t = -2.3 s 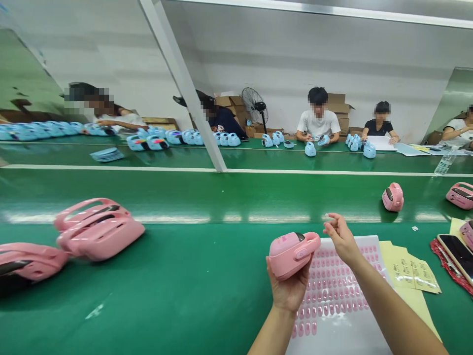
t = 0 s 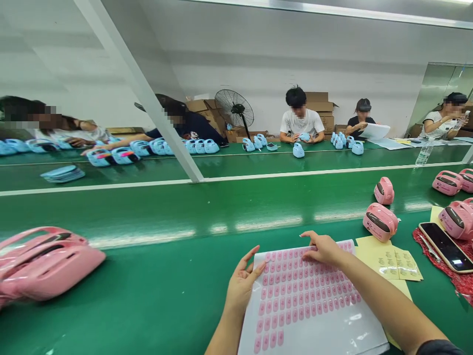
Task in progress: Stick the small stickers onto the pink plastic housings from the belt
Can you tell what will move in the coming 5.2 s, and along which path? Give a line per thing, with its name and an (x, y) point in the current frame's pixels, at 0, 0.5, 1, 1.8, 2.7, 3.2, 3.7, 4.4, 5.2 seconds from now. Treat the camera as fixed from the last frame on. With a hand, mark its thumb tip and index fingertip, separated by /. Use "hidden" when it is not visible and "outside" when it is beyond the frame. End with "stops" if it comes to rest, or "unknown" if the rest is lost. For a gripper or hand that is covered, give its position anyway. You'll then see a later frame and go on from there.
pink plastic housing with handle: (381, 222) (381, 222) (381, 222) (381, 222) (381, 222) (381, 222) (381, 222) (349, 234) (298, 262)
sheet of pink oval stickers: (310, 301) (316, 318) (319, 331) (327, 321) (336, 305) (333, 289) (332, 291) (322, 295) (322, 295)
left hand: (261, 260)/(256, 246) (293, 283)/(299, 273) (300, 289)/(303, 277) (322, 275)/(322, 259) (339, 249)/(337, 250) (302, 256)/(304, 256) (294, 255)/(291, 258) (323, 275)/(318, 242) (279, 259)/(291, 247)
right hand: (301, 259)/(299, 236) (308, 273)/(297, 244) (342, 268)/(328, 245) (343, 246)/(336, 231) (343, 247)/(335, 224) (350, 231)/(350, 218) (352, 227)/(351, 215) (361, 217)/(365, 204) (356, 231)/(352, 214)

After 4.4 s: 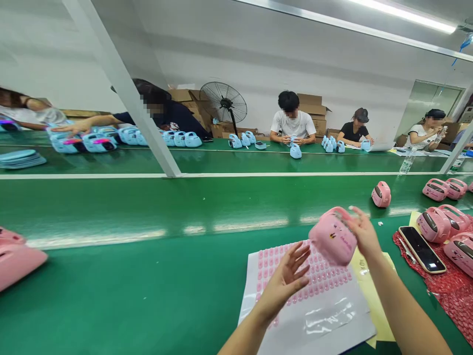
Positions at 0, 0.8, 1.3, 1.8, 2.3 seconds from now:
pink plastic housing with handle: (333, 238) (279, 267) (292, 269) (307, 282) (307, 283)
small pink oval sticker: hidden (341, 235) (330, 240) (311, 274) (310, 274)
left hand: (304, 279)/(302, 246) (259, 264)/(273, 251) (299, 287)/(279, 252) (308, 304)/(301, 262) (309, 303)/(300, 261)
right hand: (346, 222)/(350, 208) (341, 235)/(338, 218) (330, 236)/(337, 217) (309, 269)/(316, 235) (314, 268)/(316, 235)

